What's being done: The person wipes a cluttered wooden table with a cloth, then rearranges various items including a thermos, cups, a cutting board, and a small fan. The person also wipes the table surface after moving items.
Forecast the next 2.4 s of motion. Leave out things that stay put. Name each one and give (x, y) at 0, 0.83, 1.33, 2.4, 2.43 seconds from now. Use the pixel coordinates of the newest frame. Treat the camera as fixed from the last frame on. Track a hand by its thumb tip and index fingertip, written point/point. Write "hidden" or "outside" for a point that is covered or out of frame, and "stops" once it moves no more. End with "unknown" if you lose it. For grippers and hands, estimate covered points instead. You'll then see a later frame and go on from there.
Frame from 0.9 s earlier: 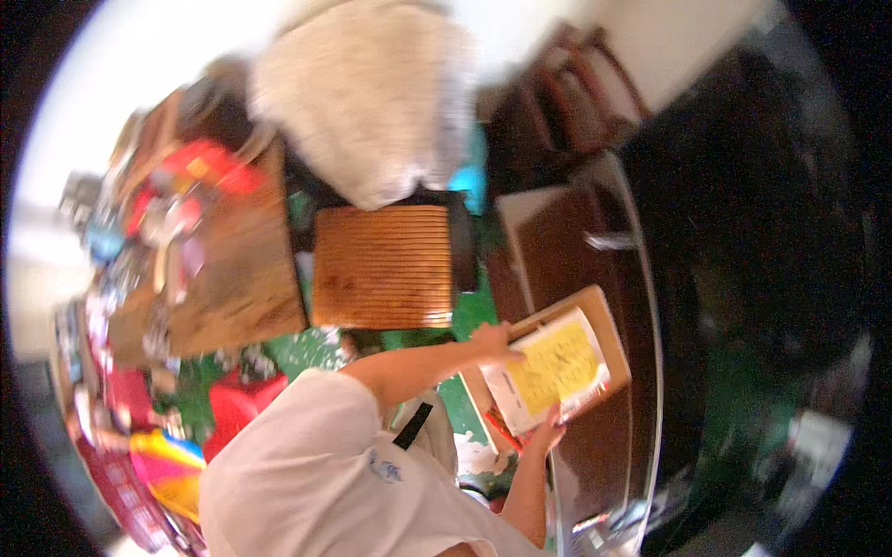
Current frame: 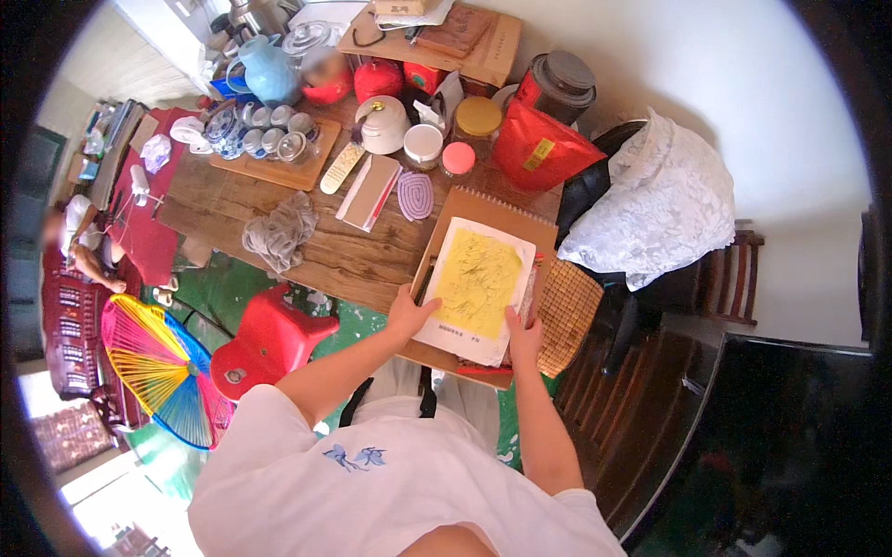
stack of brown sketchbook with yellow and white papers: (478, 285) (496, 258) (503, 256) (446, 254) (446, 254)
gray wiping cloth: (280, 231) (280, 231) (280, 231) (274, 205) (263, 202)
left hand: (440, 302)/(412, 287) (454, 286)/(422, 262) (466, 290)/(433, 267) (296, 228)/(283, 205) (284, 224)/(271, 202)
right hand: (507, 311)/(528, 316) (516, 286)/(540, 298) (525, 284)/(544, 293) (364, 260)/(364, 237) (355, 261)/(354, 238)

